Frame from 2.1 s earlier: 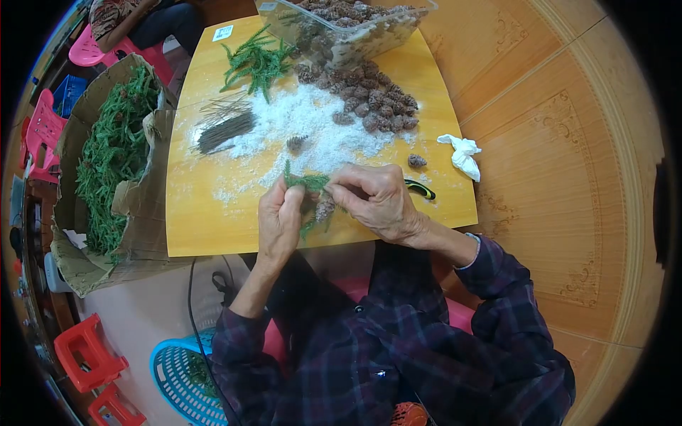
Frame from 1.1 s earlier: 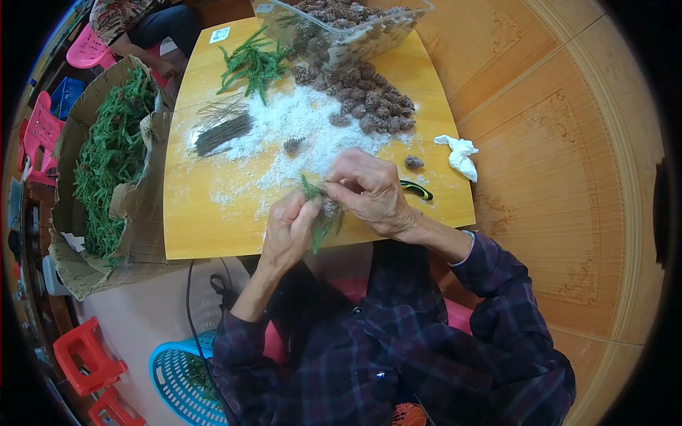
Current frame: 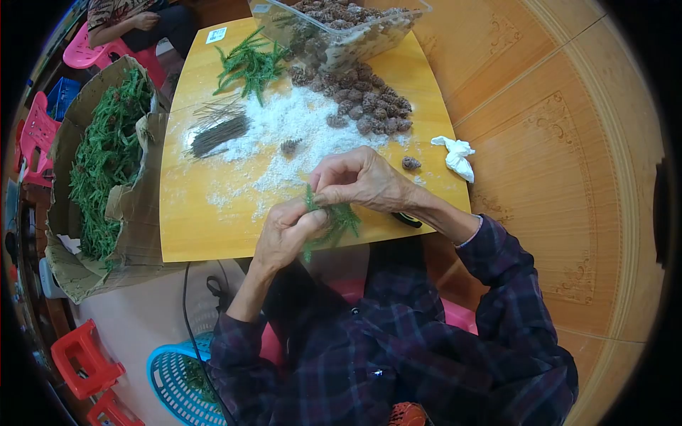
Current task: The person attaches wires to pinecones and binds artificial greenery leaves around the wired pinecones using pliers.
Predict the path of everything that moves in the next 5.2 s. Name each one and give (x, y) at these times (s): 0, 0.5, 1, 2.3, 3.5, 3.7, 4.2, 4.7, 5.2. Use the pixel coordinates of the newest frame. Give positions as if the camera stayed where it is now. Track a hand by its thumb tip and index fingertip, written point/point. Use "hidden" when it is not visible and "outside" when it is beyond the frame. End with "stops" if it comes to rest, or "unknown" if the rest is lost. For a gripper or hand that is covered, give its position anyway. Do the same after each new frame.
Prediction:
green sprig with wired pinecone: (331, 220) (331, 215) (329, 229) (327, 195) (323, 207) (325, 206) (326, 212) (325, 217) (327, 211)
left hand: (319, 215)/(326, 208) (322, 204)/(329, 204) (321, 214)/(329, 216) (321, 191)/(318, 184) (312, 190)/(321, 185) (313, 191)/(321, 186) (316, 188)/(326, 183) (312, 198)/(322, 192) (316, 197)/(326, 190)
right hand: (321, 200)/(326, 199) (319, 183)/(324, 182) (319, 220)/(330, 207) (315, 163)/(334, 187) (323, 173)/(335, 169) (324, 162)/(343, 164) (316, 188)/(327, 182) (323, 206)/(322, 185) (314, 189)/(321, 182)

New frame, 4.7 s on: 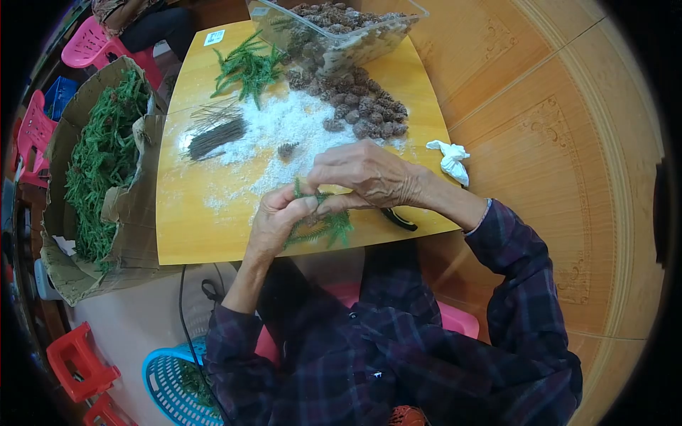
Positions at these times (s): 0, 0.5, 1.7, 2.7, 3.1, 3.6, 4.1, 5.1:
green sprig with wired pinecone: (322, 220) (324, 215) (332, 235) (335, 234) (339, 245) (344, 220) (312, 213) (322, 219)
left hand: (309, 202)/(319, 195) (313, 201)/(323, 193) (318, 219)/(329, 209) (316, 215)/(329, 209) (327, 220)/(343, 216) (334, 203)/(342, 197) (297, 192)/(302, 186) (307, 204)/(314, 197)
right hand: (321, 209)/(320, 189) (311, 193)/(318, 185) (327, 198)/(327, 182) (339, 202)/(340, 187) (338, 211)/(350, 203) (339, 164)/(357, 201) (341, 198)/(341, 210) (363, 215)/(366, 187)

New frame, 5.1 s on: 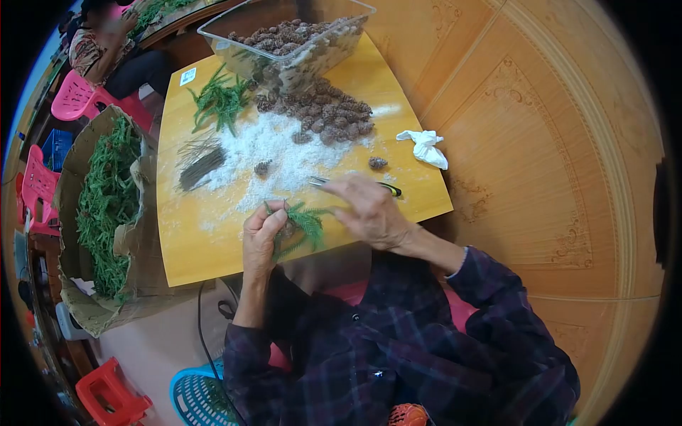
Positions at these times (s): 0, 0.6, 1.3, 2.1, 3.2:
yellow and black pliers: (359, 189) (348, 192) (328, 194) (329, 198) (334, 198)
right hand: (332, 215)/(328, 188) (363, 208)/(367, 178) (345, 204)/(358, 173) (345, 207)/(357, 180) (343, 210)/(361, 181)

